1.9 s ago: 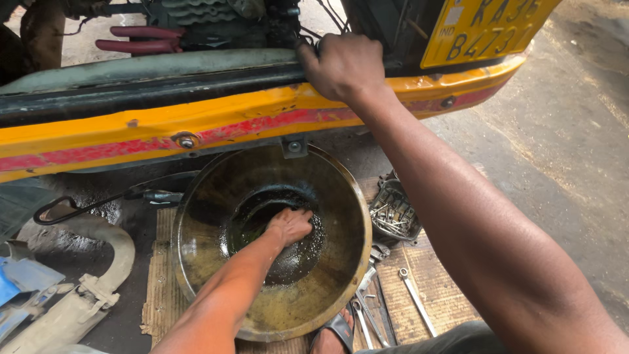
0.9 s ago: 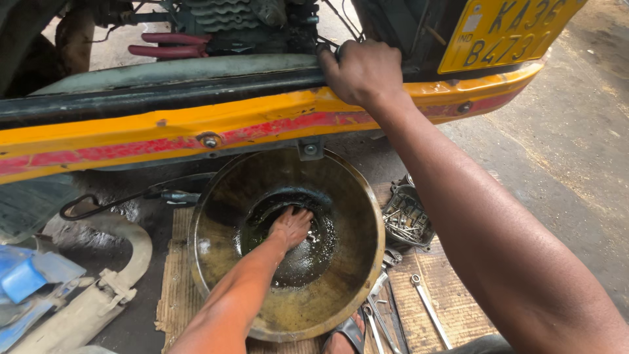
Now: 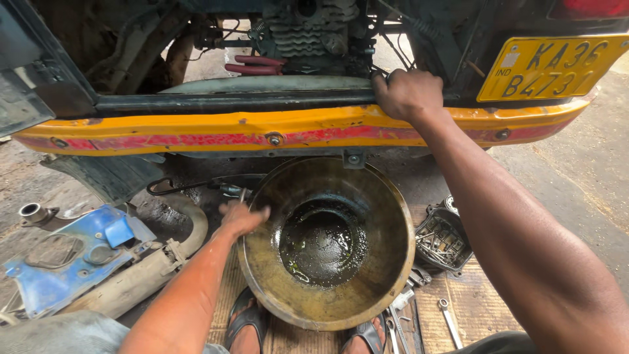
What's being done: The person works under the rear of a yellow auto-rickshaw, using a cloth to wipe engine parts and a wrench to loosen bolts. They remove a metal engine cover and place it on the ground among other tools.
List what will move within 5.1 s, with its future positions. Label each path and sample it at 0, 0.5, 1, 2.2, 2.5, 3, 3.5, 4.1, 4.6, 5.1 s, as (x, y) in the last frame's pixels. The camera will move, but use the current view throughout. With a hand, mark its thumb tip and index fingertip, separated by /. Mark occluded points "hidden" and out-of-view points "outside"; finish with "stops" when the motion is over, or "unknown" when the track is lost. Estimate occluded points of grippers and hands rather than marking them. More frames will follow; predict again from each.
round metal oil pan: (325, 243) (339, 195) (354, 168) (349, 165) stops
black and white striped cloth: hidden (305, 281) (305, 281) (357, 177) (375, 95) (338, 27) (337, 32) (360, 52) outside (335, 14)
metal socket wrench: hidden hidden hidden (375, 94) outside outside outside outside outside outside
left hand: (268, 212)/(240, 209) (266, 196)/(258, 199) (324, 169)/(320, 173) (352, 138)/(364, 123) (371, 29)/(370, 17) outside (359, 6)/(379, 59) (360, 43)/(344, 56) outside outside/(336, 4)
right hand: (376, 78)/(397, 89) (374, 78)/(395, 90) (375, 75)/(396, 87) (377, 79)/(401, 92) (394, 54)/(367, 60) outside outside outside/(402, 7) outside outside/(335, 7)

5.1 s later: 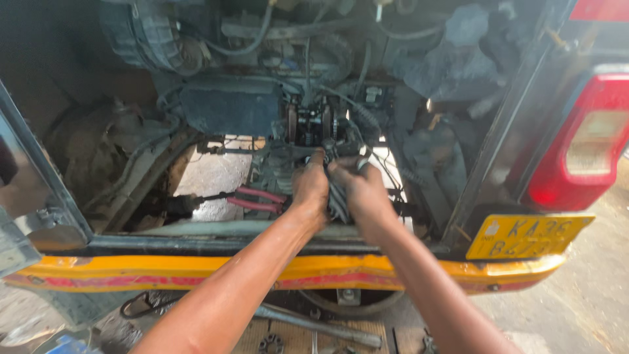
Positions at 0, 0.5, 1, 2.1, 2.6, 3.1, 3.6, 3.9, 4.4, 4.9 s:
black and white striped cloth: (336, 192) (340, 137) (294, 172) (329, 91) (328, 106) (332, 107) stops
metal socket wrench: (362, 160) (356, 155) (340, 158) hidden hidden hidden hidden hidden hidden hidden
left hand: (318, 151)/(333, 156) (333, 134)/(355, 145) (279, 138)/(295, 165) (319, 56)/(304, 60) (317, 79)/(303, 80) (322, 79)/(305, 77) (322, 81)/(306, 76) (321, 82)/(306, 82) (321, 82)/(307, 82) (322, 86)/(308, 87)
right hand: (334, 165)/(333, 166) (346, 155)/(341, 165) (300, 176)/(325, 180) (361, 121)/(377, 121) (370, 104)/(364, 110) (359, 101)/(359, 101) (372, 102)/(387, 88) (382, 114)/(389, 107) (350, 84)/(345, 89) (358, 105)/(355, 111)

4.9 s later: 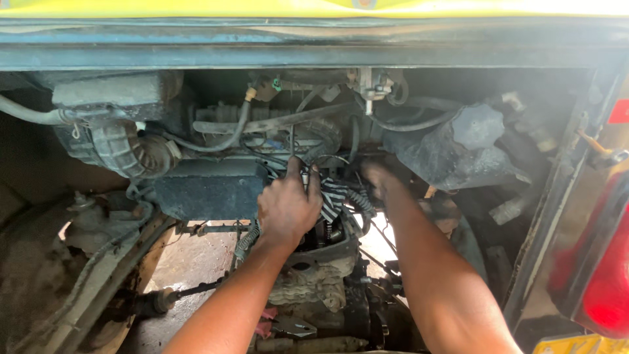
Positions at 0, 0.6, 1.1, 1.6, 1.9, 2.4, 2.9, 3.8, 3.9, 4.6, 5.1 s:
black and white striped cloth: (331, 197) (330, 197) (332, 197) (331, 194) (332, 196) (330, 193) (332, 199) (216, 281) (221, 284) (246, 289) (242, 284)
metal socket wrench: hidden (374, 153) hidden hidden hidden hidden (368, 194) (381, 235) (382, 235) (365, 260) (356, 263)
left hand: (314, 169)/(298, 167) (314, 170)/(296, 162) (316, 171)/(299, 166) (315, 166)/(298, 161) (316, 170)/(299, 165) (314, 168)/(298, 164) (315, 156)/(304, 175) (197, 234)/(166, 232) (203, 246)/(165, 233) (241, 257)/(234, 238) (240, 249)/(232, 234)
right hand: (356, 162)/(352, 166) (359, 160)/(368, 155) (371, 161)/(362, 157) (376, 168)/(383, 159) (389, 159)/(399, 163) (383, 179)/(411, 166) (343, 203)/(341, 195) (386, 248)/(395, 247) (386, 254)/(391, 250) (371, 241)/(373, 251) (362, 264)/(364, 270)

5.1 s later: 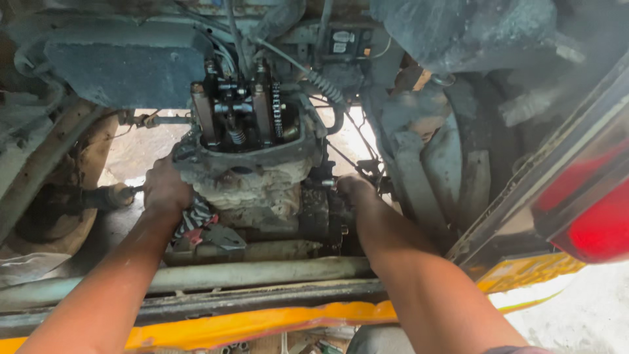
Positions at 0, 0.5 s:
black and white striped cloth: (195, 216) (188, 229)

